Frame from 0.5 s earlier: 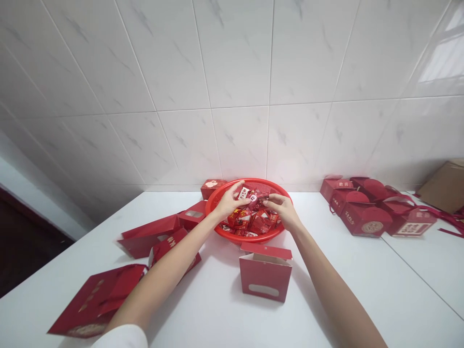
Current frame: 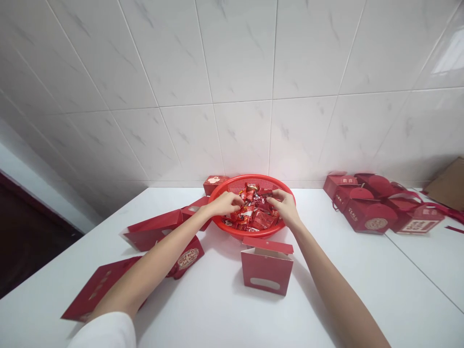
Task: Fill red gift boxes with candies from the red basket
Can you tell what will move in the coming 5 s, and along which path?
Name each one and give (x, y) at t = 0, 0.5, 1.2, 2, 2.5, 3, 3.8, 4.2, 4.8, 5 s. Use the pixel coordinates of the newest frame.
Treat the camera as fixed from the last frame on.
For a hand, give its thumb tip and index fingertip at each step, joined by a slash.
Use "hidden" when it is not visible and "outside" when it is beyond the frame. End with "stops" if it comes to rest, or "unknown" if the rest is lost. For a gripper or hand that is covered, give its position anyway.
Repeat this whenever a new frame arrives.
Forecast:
left hand: (239, 210)/(246, 206) (238, 232)/(245, 224) (237, 225)/(249, 218) (248, 203)/(254, 204) (253, 217)/(256, 203) (256, 211)/(263, 205) (259, 190)/(258, 178) (258, 184)/(259, 183) stops
right hand: (267, 198)/(266, 195) (264, 201)/(262, 198) (258, 209)/(259, 208) (262, 196)/(262, 194) (265, 194)/(266, 193) (267, 192)/(267, 191) (265, 190)/(266, 192) (268, 188)/(268, 190) stops

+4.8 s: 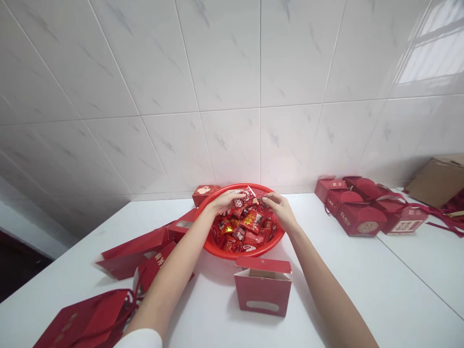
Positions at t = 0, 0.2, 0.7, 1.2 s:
left hand: (249, 196)/(250, 194) (251, 198)/(251, 196) (256, 192)/(247, 202) (257, 194)/(245, 203)
right hand: (262, 197)/(264, 200) (262, 197)/(264, 199) (257, 199)/(260, 201) (255, 205)/(257, 201)

